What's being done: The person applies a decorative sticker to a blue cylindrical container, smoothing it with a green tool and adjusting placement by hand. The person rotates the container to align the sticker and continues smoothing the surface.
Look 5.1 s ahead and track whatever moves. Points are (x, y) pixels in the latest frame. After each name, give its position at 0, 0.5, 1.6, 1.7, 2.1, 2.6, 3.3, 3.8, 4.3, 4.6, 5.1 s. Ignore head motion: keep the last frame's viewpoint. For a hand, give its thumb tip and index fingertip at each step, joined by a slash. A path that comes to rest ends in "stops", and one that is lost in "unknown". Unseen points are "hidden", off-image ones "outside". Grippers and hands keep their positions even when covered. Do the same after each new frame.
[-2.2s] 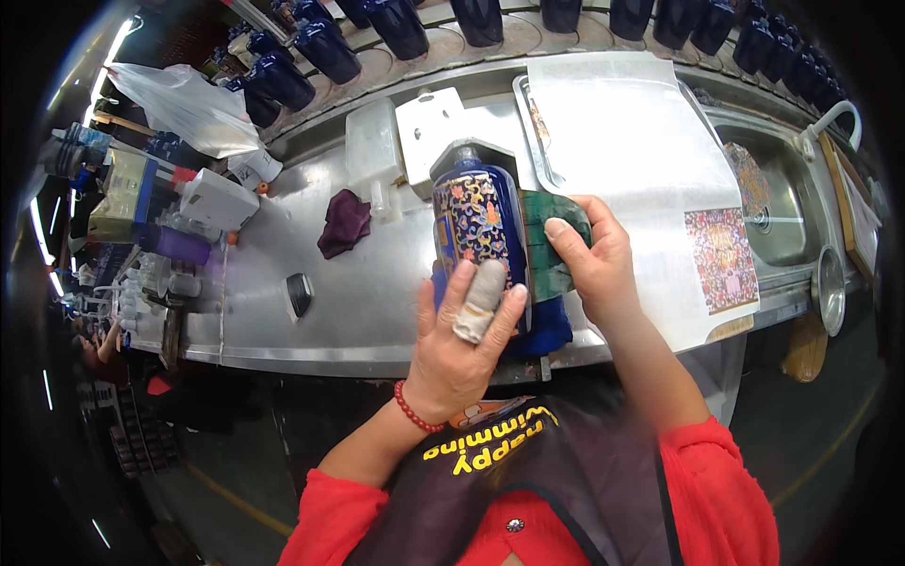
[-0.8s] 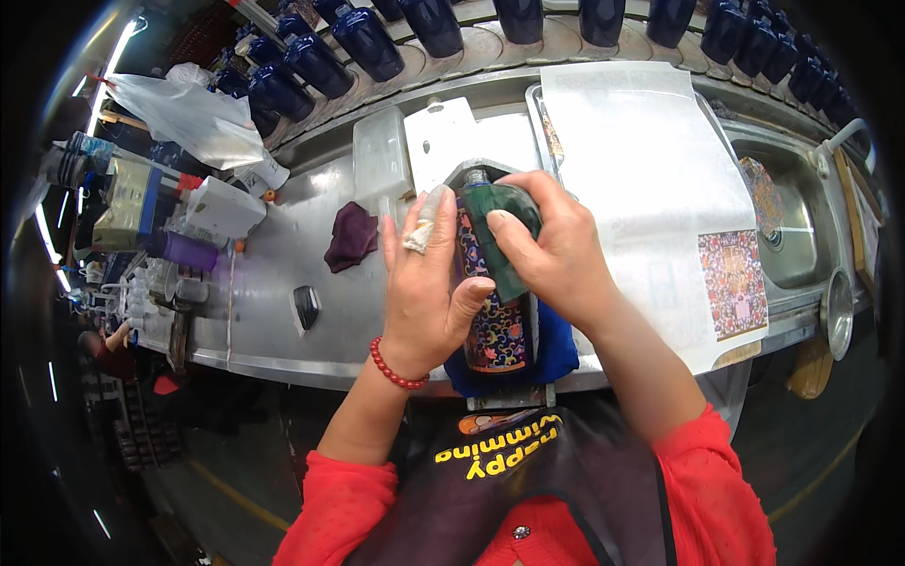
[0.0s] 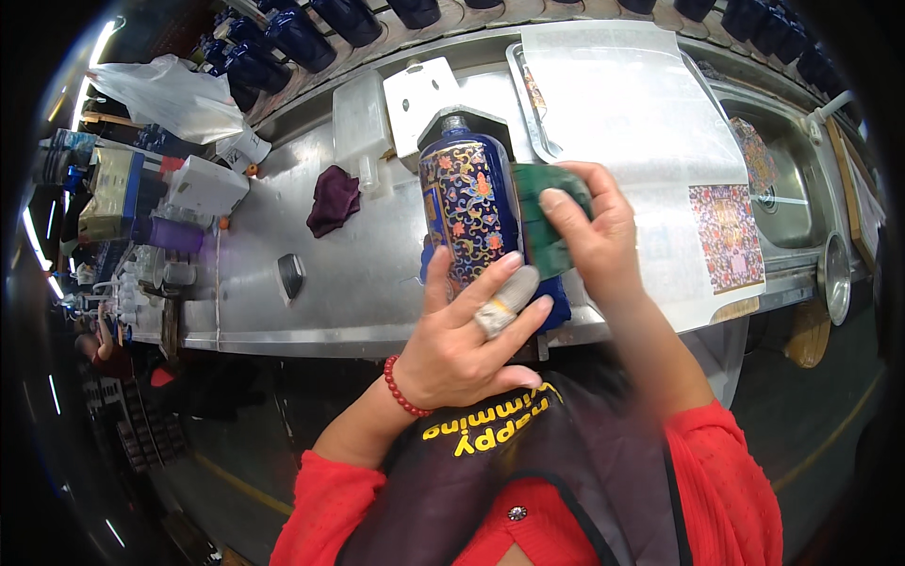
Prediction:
green scraper card: (547, 215) (529, 263) (511, 360) (517, 311) (537, 284) (551, 278) (499, 337) (521, 327) (566, 294) (571, 281) (569, 272)
left hand: (542, 386)/(537, 304) (494, 310)/(421, 236) (494, 323)/(438, 213) (461, 307)/(433, 211) (460, 299)/(427, 213) (457, 301)/(422, 211) (492, 313)/(431, 229) (485, 302)/(429, 218) (471, 289)/(430, 217) (500, 295)/(428, 218) (548, 305)/(461, 203)
right hand: (549, 198)/(548, 174) (525, 248)/(529, 227) (537, 360)/(520, 354) (544, 324)/(527, 309) (538, 287)/(535, 265) (542, 268)/(546, 261) (529, 345)/(496, 336) (546, 336)/(521, 328) (555, 290)/(562, 281) (568, 264)/(566, 265) (568, 250)/(566, 248)

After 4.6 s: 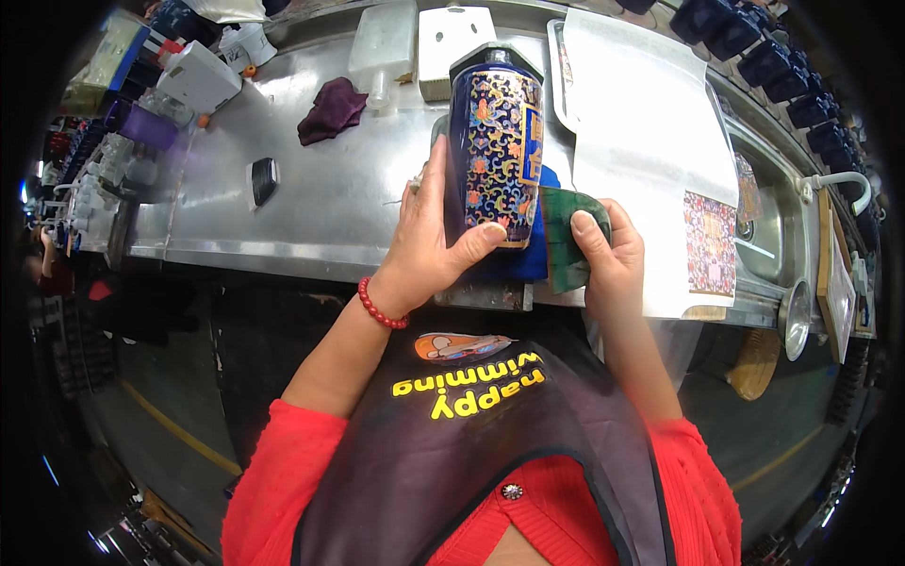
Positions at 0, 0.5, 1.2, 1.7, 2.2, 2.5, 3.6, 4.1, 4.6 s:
green scraper card: (571, 236) (571, 227) (576, 211) (567, 173) (560, 166) (553, 160) (499, 195) (500, 197) (522, 242)
left hand: (502, 230)/(437, 142) (554, 248)/(492, 126) (541, 170)/(479, 72) (533, 207)/(480, 94) (520, 265)/(488, 150) (500, 268)/(461, 161) (500, 265)/(447, 174) (496, 259)/(441, 165) (497, 253)/(444, 158)
right hand: (573, 218)/(568, 220) (576, 205)/(571, 205) (587, 190)/(578, 182) (576, 149)/(567, 135) (568, 144)/(563, 112) (559, 140)/(547, 106) (510, 170)/(490, 136) (501, 171)/(498, 143) (543, 270)/(524, 255)

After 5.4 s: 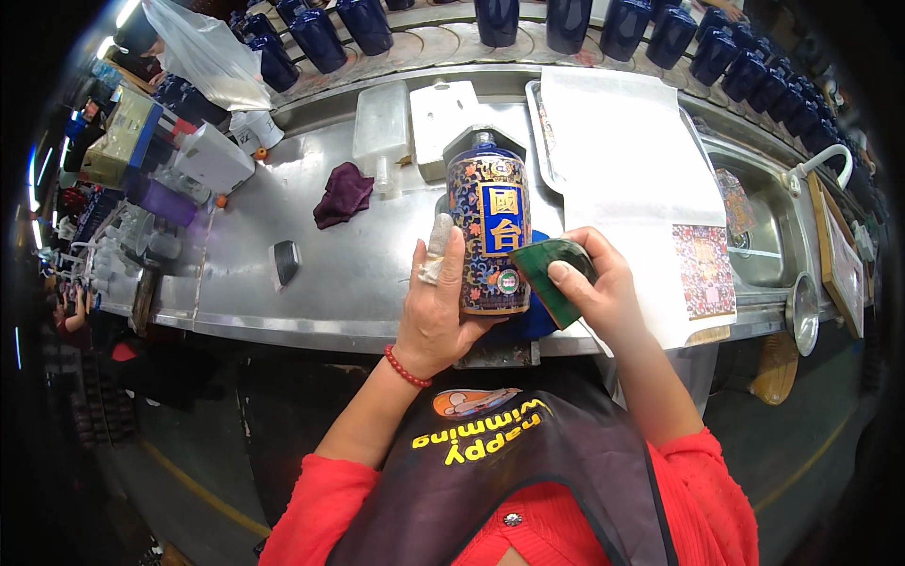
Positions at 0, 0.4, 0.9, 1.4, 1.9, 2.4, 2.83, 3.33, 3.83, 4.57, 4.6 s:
green scraper card: (550, 276) (494, 219) (497, 295) (549, 183) (547, 247) (547, 204) (561, 220) (545, 202) (485, 254) (528, 212) (542, 197)
left hand: (515, 322)/(465, 224) (497, 323)/(483, 277) (506, 315)/(454, 245) (497, 326)/(435, 243) (471, 246)/(461, 157) (460, 236)/(455, 168) (516, 235)/(514, 171) (449, 244)/(444, 188) (496, 322)/(448, 236) stops
right hand: (555, 270)/(553, 261) (497, 220)/(489, 197) (495, 283)/(487, 267) (535, 207)/(525, 173) (542, 239)/(547, 226) (549, 182)/(541, 183) (569, 200)/(565, 200) (544, 186)/(540, 183) (514, 268)/(495, 245) (528, 253)/(522, 225) (535, 221)/(532, 189)

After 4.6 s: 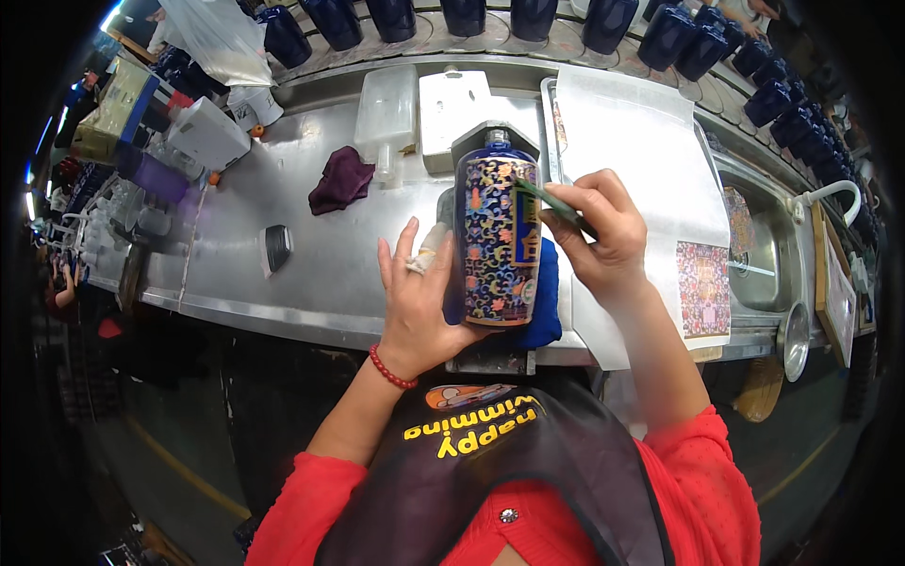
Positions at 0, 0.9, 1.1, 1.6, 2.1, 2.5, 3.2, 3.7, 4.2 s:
green scraper card: (556, 207) (558, 293) (536, 297) (562, 253) (527, 202) (560, 254) (563, 282) (544, 307) (559, 288)
right hand: (545, 231)/(546, 198) (557, 290)/(563, 275) (540, 284)/(543, 248) (560, 236)/(566, 190) (530, 190)/(529, 149) (565, 241)/(570, 189) (559, 280)/(571, 232) (547, 325)/(532, 295) (562, 295)/(562, 264)

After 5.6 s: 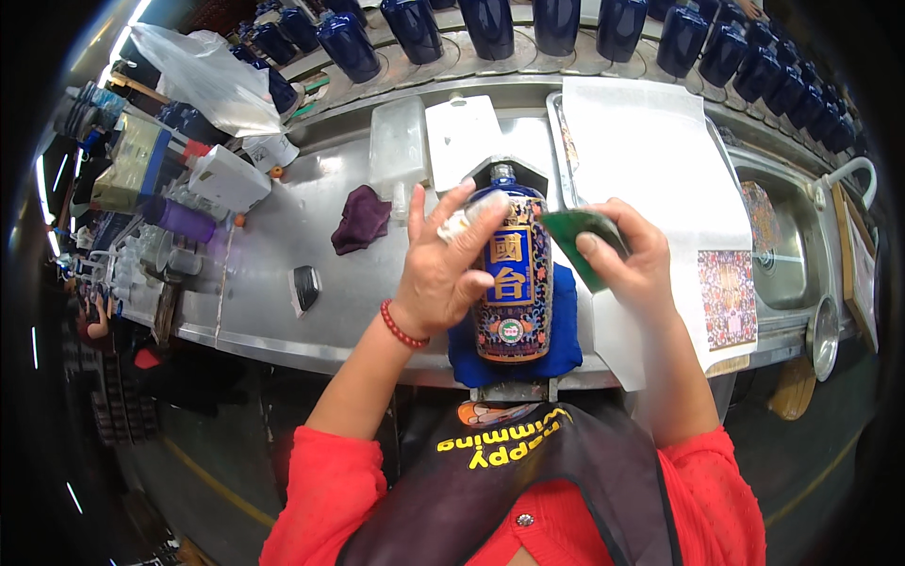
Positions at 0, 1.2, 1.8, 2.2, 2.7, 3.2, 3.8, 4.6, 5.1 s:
green scraper card: (581, 243) (565, 321) (533, 232) (570, 222) (553, 279) (550, 279) (550, 277) (547, 296) (569, 325)
left hand: (495, 282)/(501, 206) (522, 353)/(513, 290) (526, 355)/(515, 277) (527, 358)/(485, 274) (521, 351)/(489, 273) (527, 348)/(497, 260) (549, 369)/(509, 244) (521, 351)/(484, 268) (531, 379)/(487, 316)
right hand: (579, 242)/(577, 220) (568, 312)/(568, 297) (544, 213)/(546, 182) (569, 199)/(574, 173) (550, 267)/(552, 234) (550, 263)/(551, 235) (548, 265)/(551, 233) (563, 308)/(552, 289) (563, 320)/(565, 302)

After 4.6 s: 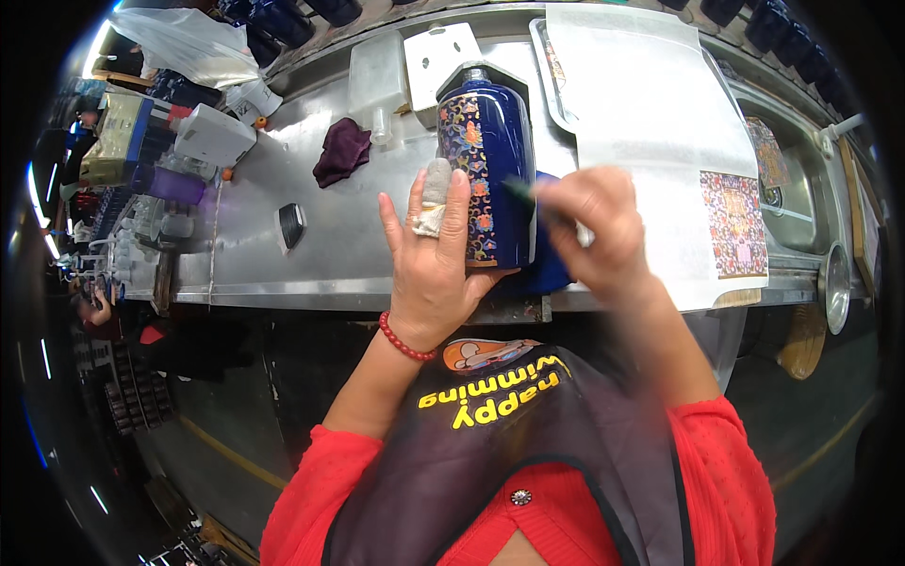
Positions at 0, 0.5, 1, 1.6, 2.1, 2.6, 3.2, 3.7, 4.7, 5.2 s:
blue bottle with floral decal: (485, 173) (488, 174) (492, 172) (494, 173) (491, 172) (496, 172) (488, 174) (485, 179) (487, 177) (539, 171)
green scraper card: (530, 198) (561, 238) (568, 236) (571, 236) (569, 237) (565, 239) (559, 240) (532, 267) hidden hidden
left hand: (511, 269)/(461, 172) (522, 298)/(468, 226) (509, 311)/(480, 249) (512, 312)/(493, 253) (512, 301)/(467, 225) (537, 299)/(503, 230) (512, 265)/(463, 181) (505, 267)/(447, 175) (489, 265)/(413, 180) (410, 378)/(436, 218)
right hand: (552, 214)/(534, 186) (554, 231)/(555, 213) (559, 226)/(561, 209) stops

